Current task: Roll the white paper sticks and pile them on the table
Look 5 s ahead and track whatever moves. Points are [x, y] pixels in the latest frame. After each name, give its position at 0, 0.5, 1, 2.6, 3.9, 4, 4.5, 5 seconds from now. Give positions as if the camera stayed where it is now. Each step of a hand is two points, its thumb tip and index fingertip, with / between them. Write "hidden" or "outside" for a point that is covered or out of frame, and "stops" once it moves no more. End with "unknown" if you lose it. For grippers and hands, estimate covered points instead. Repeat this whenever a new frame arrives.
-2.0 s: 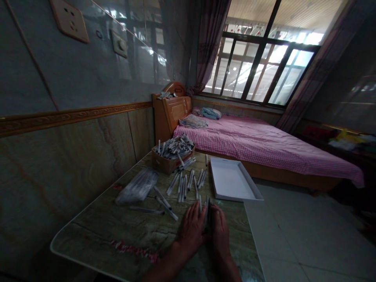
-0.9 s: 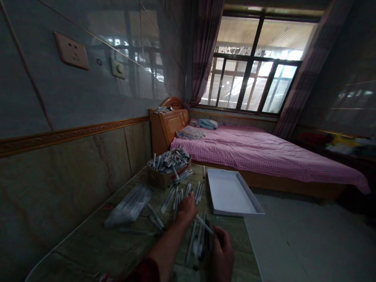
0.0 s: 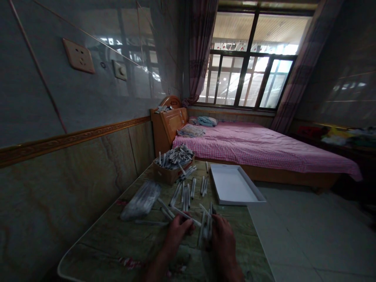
white pen-like stick: [206, 212] [195, 226] stops
white pen-like stick: [186, 216] [183, 224] [178, 222] [185, 230] stops
white pen-like stick: hidden hidden hidden [135, 208] [192, 248] stops
left hand: [193, 217]/[189, 217] [185, 221]/[185, 222] [176, 214]/[182, 220] [156, 191]/[161, 189] [197, 253]/[201, 252] [197, 253]/[202, 253] [196, 254]/[198, 255] [196, 254]/[198, 253]
right hand: [214, 225]/[209, 218] [200, 235]/[199, 238] [182, 230]/[177, 245] [185, 267]/outside [205, 240]/[203, 257] [204, 242]/[205, 257] [206, 247]/[205, 256] [206, 247]/[202, 249]

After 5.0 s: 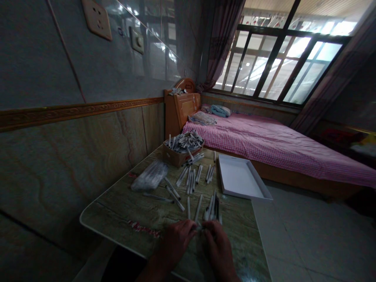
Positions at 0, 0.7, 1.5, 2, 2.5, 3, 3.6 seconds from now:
white pen-like stick: [194, 226] [195, 225] [194, 226] [194, 227] [194, 227] [186, 204] [187, 206]
thin pen refill: hidden hidden hidden hidden [207, 228] [232, 214] [222, 213]
left hand: [195, 232]/[198, 231] [195, 231]/[198, 231] [193, 229]/[195, 230] [193, 230]/[196, 231] [192, 227]/[195, 229] [184, 208]/[185, 198] [185, 210]/[190, 196]
right hand: [206, 228]/[202, 229] [206, 228]/[203, 227] [211, 231]/[206, 229] [206, 227]/[203, 233] [218, 225]/[217, 233] [245, 225]/[243, 234] [227, 223]/[224, 222]

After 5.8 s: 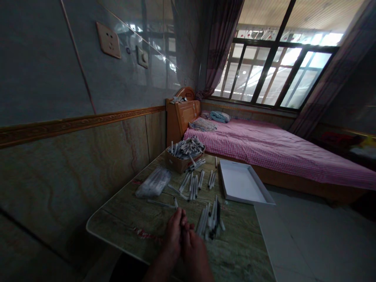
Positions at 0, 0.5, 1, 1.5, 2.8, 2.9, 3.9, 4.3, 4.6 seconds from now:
white pen-like stick: [179, 211] [171, 204] [187, 226] [197, 229] stops
left hand: [183, 207]/[185, 216] [170, 192]/[174, 201] [192, 224]/[196, 219] [192, 234]/[201, 228] stops

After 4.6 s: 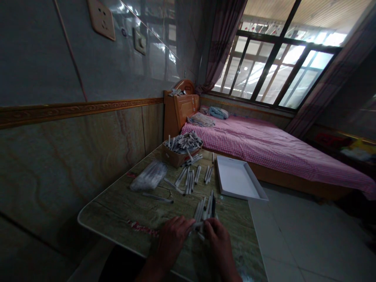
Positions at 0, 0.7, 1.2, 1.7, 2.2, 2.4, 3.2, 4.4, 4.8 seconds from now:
white pen-like stick: [194, 225] [183, 214] [182, 210] [186, 208] [203, 208] hidden hidden hidden hidden
white pen-like stick: hidden hidden hidden [209, 176] [209, 176] [209, 176] [209, 172] [178, 205] [163, 194]
thin pen refill: hidden [227, 209] [218, 216] [216, 218] hidden hidden hidden hidden hidden
left hand: [185, 228]/[194, 222] [181, 219]/[187, 208] [179, 218]/[183, 203] [185, 213]/[188, 200] [201, 219]/[201, 204] [204, 220]/[204, 204] [190, 213]/[197, 204] [179, 199]/[180, 209] [167, 189]/[169, 193]
right hand: [206, 222]/[204, 230] [240, 218]/[239, 221] [222, 225]/[221, 231] [219, 226]/[217, 232] [219, 223]/[216, 215] [216, 224]/[213, 215] [208, 181]/[206, 179] unknown

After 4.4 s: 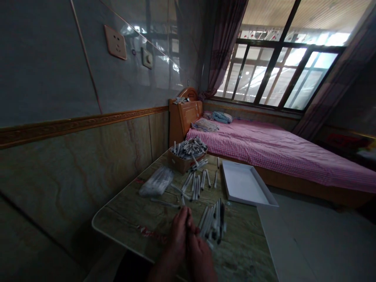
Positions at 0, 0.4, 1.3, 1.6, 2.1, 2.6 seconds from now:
white pen-like stick: [186, 210] [171, 199] [202, 221] [205, 222] [208, 213] [198, 216]
left hand: [186, 204]/[188, 214] [174, 194]/[176, 198] [193, 227]/[201, 220] [194, 224]/[203, 217] [188, 238]/[190, 236] [198, 211]/[202, 215]

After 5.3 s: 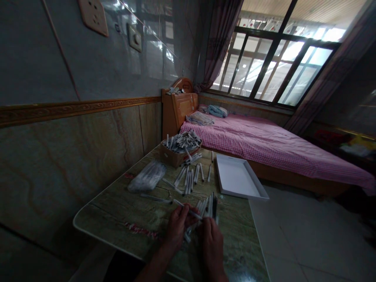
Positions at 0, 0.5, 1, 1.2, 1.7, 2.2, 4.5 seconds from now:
white pen-like stick: [188, 210] [187, 210] [184, 208] [186, 209] [184, 210] [173, 207] [186, 199]
left hand: [189, 205]/[189, 208] [186, 203]/[187, 207] [183, 202]/[185, 207] [185, 203]/[187, 208] [183, 202]/[185, 206] [173, 198]/[176, 202] unknown
right hand: [205, 219]/[199, 225] [204, 223]/[201, 222] [201, 235]/[198, 234] [207, 227]/[203, 224] [215, 241]/[215, 249] [222, 238]/[220, 245] [194, 213]/[193, 218]

